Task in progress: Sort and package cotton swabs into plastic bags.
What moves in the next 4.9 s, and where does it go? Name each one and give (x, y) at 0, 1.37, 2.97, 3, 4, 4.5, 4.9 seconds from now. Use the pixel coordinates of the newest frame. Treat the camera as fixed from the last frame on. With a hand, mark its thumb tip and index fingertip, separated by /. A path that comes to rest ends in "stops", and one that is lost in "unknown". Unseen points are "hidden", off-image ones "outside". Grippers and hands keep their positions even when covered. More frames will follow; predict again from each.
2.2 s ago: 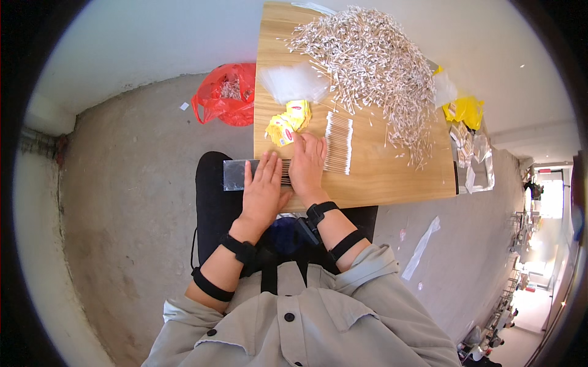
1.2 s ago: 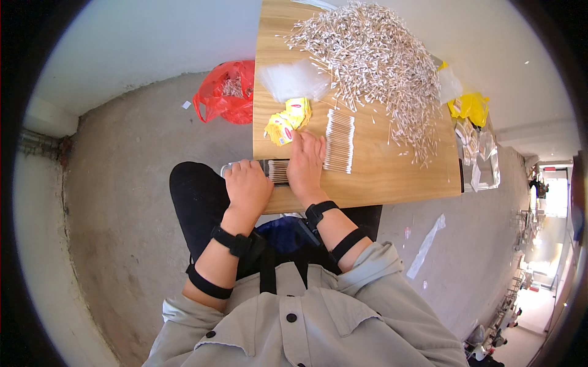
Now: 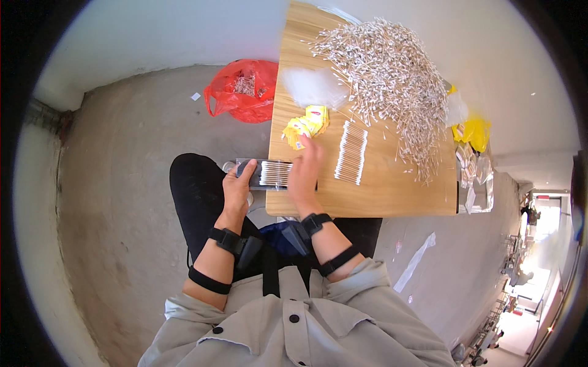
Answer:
yellow label card: hidden (324, 138) (276, 173) stops
bunch of cotton swabs: (349, 169) (349, 169) (349, 169) (349, 169) (353, 180) (350, 178) (342, 180)
left hand: (253, 161)/(255, 163) (258, 161)/(260, 165) (259, 158)/(239, 140) (267, 158)/(248, 137) (344, 211)/(349, 169) (337, 214)/(341, 166) (335, 211)/(334, 169)
right hand: (294, 155)/(296, 139) (330, 141)/(329, 140) (365, 169)/(360, 165) (373, 171)/(367, 168) (382, 186)/(372, 176) (383, 187)/(373, 174) (360, 169)/(351, 156)

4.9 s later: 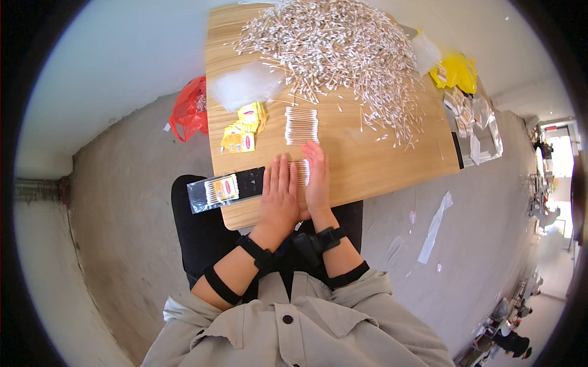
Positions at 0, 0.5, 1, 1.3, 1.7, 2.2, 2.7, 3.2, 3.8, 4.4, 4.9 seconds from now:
bunch of cotton swabs: (295, 173) (262, 180) (253, 182) (251, 183) (250, 183) (235, 186) (238, 185) (229, 187) stops
bunch of cotton swabs: (301, 132) (301, 132) (301, 132) (301, 132) (301, 132) (301, 132) (301, 132) (301, 132) (304, 132) (301, 158) (285, 185)
left hand: (309, 205)/(291, 163) (286, 212)/(258, 170) (244, 189)/(216, 160) (205, 180)/(207, 180) (212, 178)/(217, 180) (210, 178)/(216, 181) (211, 177)/(217, 183) (207, 177)/(214, 183) (307, 167)/(299, 130) (314, 182)/(297, 143) (296, 210)/(278, 168)
right hand: (317, 155)/(308, 142) (287, 154)/(283, 145) (269, 155)/(266, 141) (269, 155)/(264, 141) (267, 156)/(261, 140) (245, 161)/(241, 145) (269, 159)/(264, 149) (252, 159)/(242, 152) (341, 150)/(338, 142) (344, 149)/(339, 141) (310, 162)/(298, 151)

